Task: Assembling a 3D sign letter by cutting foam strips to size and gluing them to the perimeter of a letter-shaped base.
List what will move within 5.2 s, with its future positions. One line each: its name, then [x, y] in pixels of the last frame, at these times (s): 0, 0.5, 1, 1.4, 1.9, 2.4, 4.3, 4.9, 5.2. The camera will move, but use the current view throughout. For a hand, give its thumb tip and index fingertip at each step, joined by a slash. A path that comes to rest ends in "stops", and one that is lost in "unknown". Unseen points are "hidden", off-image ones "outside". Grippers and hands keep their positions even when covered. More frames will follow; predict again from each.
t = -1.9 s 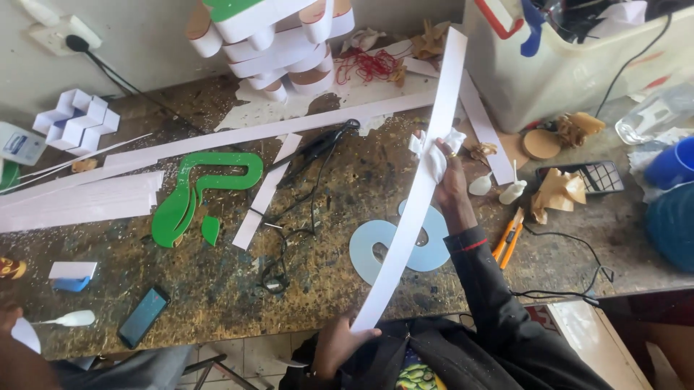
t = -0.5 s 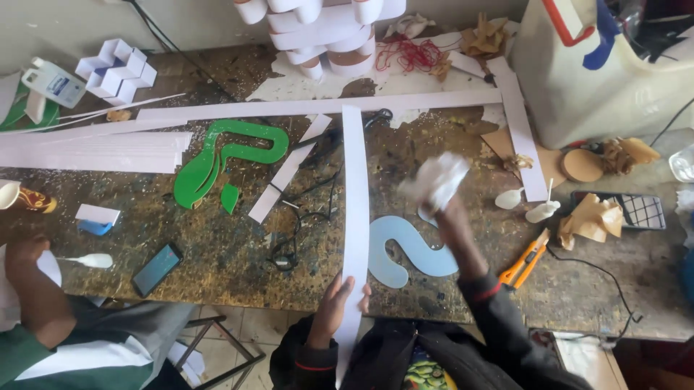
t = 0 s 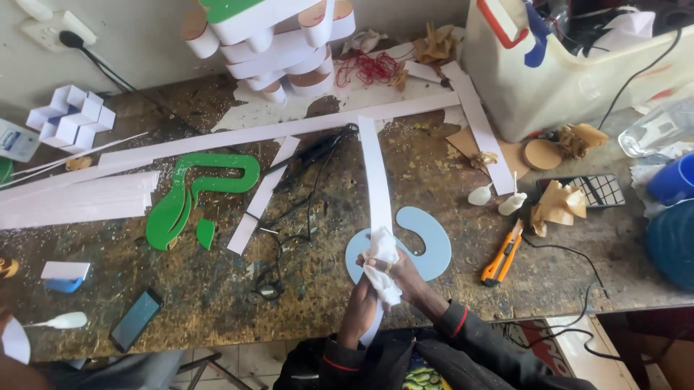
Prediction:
long white foam strip: [381, 227] [332, 283] [363, 203] [389, 213] [416, 186] [351, 180] [343, 247] [352, 258] [366, 259]
crumpled white cloth: [382, 265] [526, 82] [395, 224] [401, 228] [411, 246] [342, 366] [445, 227] [436, 167] [436, 167]
left hand: [380, 275]/[388, 266] [308, 356]/[322, 345] [354, 258]/[370, 275] [395, 248]/[390, 244] [423, 170]/[434, 175] [418, 29]/[437, 47] [340, 261]/[364, 263] [354, 285]/[367, 276] [369, 282]/[378, 270]
right hand: [371, 258]/[366, 247] [535, 72]/[534, 53] [409, 212]/[387, 198] [395, 223]/[384, 219] [390, 246]/[388, 243] [330, 373]/[324, 368] [440, 237]/[454, 222] [426, 238]/[440, 221] [455, 239]/[459, 232]

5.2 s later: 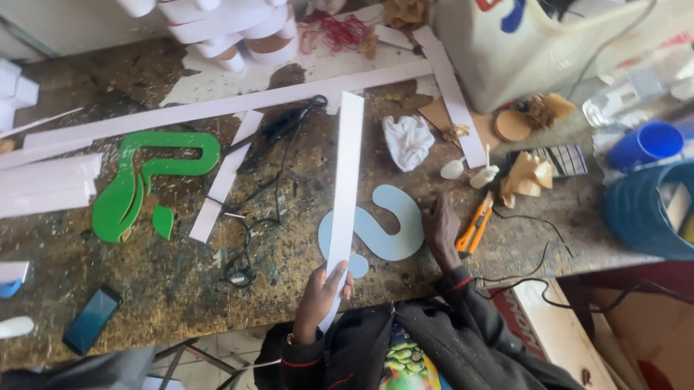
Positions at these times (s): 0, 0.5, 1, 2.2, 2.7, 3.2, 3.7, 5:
long white foam strip: [340, 241] [343, 244] [330, 242] [312, 250] [316, 263] [322, 260] [338, 267] [319, 214]
light blue S-shaped letter base: [372, 231] [370, 231] [381, 240] [395, 237] stops
left hand: [344, 263]/[353, 250] [347, 252]/[350, 259] [336, 243]/[333, 240] [307, 263]/[308, 253] [313, 272]/[316, 266] [322, 269]/[319, 268] [339, 276]/[339, 265] [315, 220]/[326, 212]
right hand: [429, 214]/[433, 206] [398, 230]/[402, 210] [395, 226]/[391, 205] [410, 214]/[422, 188] [411, 195]/[416, 187] [422, 192]/[427, 185] [432, 185]/[433, 179] [420, 200]/[427, 186]

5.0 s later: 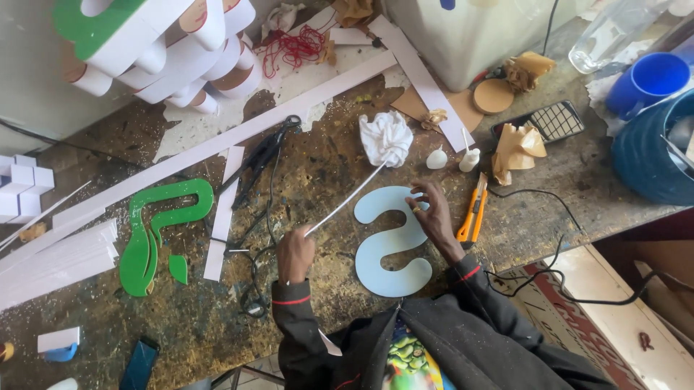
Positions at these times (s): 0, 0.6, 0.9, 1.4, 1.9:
long white foam strip: [310, 232] [295, 243] [297, 243] [310, 235] [321, 239]
left hand: [306, 240]/[318, 228] [291, 253]/[304, 243] [290, 252]/[306, 240] [356, 213]/[353, 201] [368, 202]/[365, 203]
right hand: [404, 198]/[409, 182] [384, 205]/[380, 201] [389, 222]/[386, 218] [399, 202]/[397, 196] [387, 193]/[392, 185]

